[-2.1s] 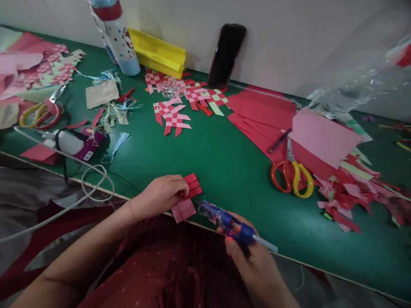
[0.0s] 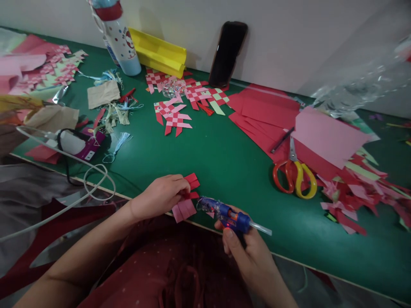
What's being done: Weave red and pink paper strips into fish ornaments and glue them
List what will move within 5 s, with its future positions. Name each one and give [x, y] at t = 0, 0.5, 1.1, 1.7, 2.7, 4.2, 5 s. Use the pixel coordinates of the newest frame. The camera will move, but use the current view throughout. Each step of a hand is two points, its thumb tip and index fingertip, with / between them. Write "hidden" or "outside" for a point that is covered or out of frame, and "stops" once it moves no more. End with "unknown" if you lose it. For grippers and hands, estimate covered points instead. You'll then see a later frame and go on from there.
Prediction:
blue hot glue gun: [229, 219] [226, 219] [219, 217] [213, 222] hidden [285, 211] [285, 211]
red and pink woven paper piece: [185, 196] [185, 196] [184, 195] [183, 195] [184, 196] [184, 195] [182, 205]
left hand: [179, 192]/[187, 196] [182, 194]/[187, 196] [177, 193]/[186, 199] [178, 192]/[186, 200] [176, 201]/[187, 201] [171, 212]/[182, 204] [168, 213]/[182, 208]
right hand: [225, 226]/[221, 210] [222, 227]/[219, 211] [214, 225]/[213, 203] [213, 226]/[212, 207] unknown

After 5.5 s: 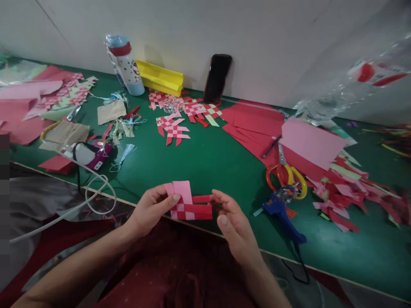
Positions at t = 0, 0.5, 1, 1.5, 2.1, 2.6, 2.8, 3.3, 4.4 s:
red and pink woven paper piece: [186, 204] [189, 202] [190, 202] [193, 204] [194, 205] [194, 205] [193, 205] [190, 203] [180, 214]
left hand: [180, 195]/[181, 200] [190, 203]/[189, 190] [188, 204]/[188, 185] [189, 209]/[192, 183] [189, 207]/[191, 180] [190, 208]/[192, 181] [190, 206]/[192, 180] [189, 204]/[188, 178] [184, 211]/[186, 186]
right hand: [219, 213]/[213, 193] [207, 200]/[206, 201] [205, 197]/[206, 204] [199, 201]/[199, 194] [200, 200]/[203, 191] [202, 200]/[202, 194] [204, 198]/[202, 195] [205, 216]/[202, 209] [206, 219]/[200, 218]

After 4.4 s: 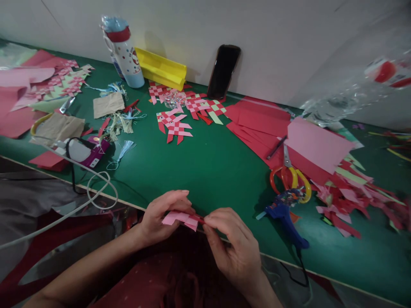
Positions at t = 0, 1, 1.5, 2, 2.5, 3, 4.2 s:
red and pink woven paper piece: [183, 220] [192, 209] [193, 208] [193, 208] stops
left hand: [186, 216]/[190, 191] [191, 212]/[188, 185] [193, 208]/[189, 182] [193, 209]/[188, 183] [192, 207]/[186, 181] [186, 206]/[185, 183] [192, 210]/[182, 178]
right hand: [210, 225]/[205, 226] [215, 211]/[214, 206] [215, 211]/[215, 202] [214, 211]/[215, 199] [214, 209]/[215, 202] [215, 209]/[215, 209] [208, 208]/[214, 192]

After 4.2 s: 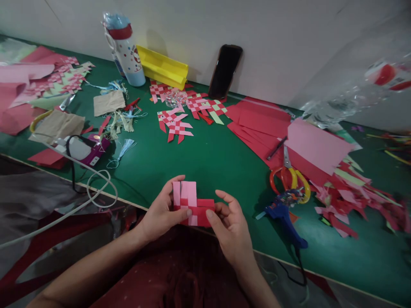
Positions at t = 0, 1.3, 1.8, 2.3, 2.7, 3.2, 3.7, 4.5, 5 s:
blue hot glue gun: [282, 215] [282, 215] [282, 215] [282, 215] [285, 218] [283, 214] [339, 242] [249, 230] [251, 229]
red and pink woven paper piece: [191, 206] [197, 215] [204, 205] [206, 193] [198, 208] [191, 210] [194, 212] stops
left hand: [193, 210]/[182, 177] [194, 202]/[191, 176] [196, 209]/[195, 201] [188, 192]/[195, 190] [192, 197]/[195, 195] [185, 196]/[193, 189] [196, 202]/[203, 199] [194, 202]/[199, 201] [195, 202]/[199, 201]
right hand: [209, 207]/[215, 192] [207, 206]/[212, 190] [219, 201]/[224, 188] [246, 211]/[247, 202] [282, 224]/[288, 212] [280, 217]/[296, 206] [309, 239]/[314, 222] [242, 235]/[239, 216] [244, 231]/[242, 214]

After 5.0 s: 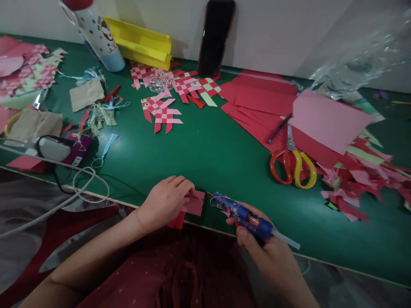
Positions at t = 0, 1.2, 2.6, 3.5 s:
blue hot glue gun: [247, 221] [228, 216] [250, 209] [220, 214]
right hand: [239, 224]/[237, 205] [224, 217]/[223, 197] [240, 213]/[239, 194] [221, 217]/[219, 195]

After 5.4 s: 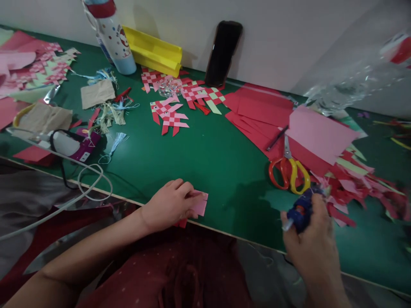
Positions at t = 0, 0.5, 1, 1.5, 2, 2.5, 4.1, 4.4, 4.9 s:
blue hot glue gun: [302, 210] [291, 211] [290, 216] stops
red and pink woven paper piece: [191, 206] [192, 206] [190, 207] [188, 206] [185, 207] [189, 205] [185, 216] [178, 196] [182, 184]
left hand: [195, 212]/[203, 197] [195, 217]/[205, 196] [193, 205]/[200, 190] [182, 193]/[191, 191] [179, 206]/[189, 194] [179, 203]/[189, 194] [174, 215]/[189, 217] [174, 192]/[176, 194] [182, 180]/[185, 175]
right hand: [283, 214]/[316, 194] [284, 218]/[294, 196] [215, 247]/[213, 221] [245, 252]/[235, 239] [181, 216]/[189, 190] [216, 221]/[224, 199] [349, 227]/[338, 226] [260, 156]/[256, 154] [225, 228]/[220, 206]

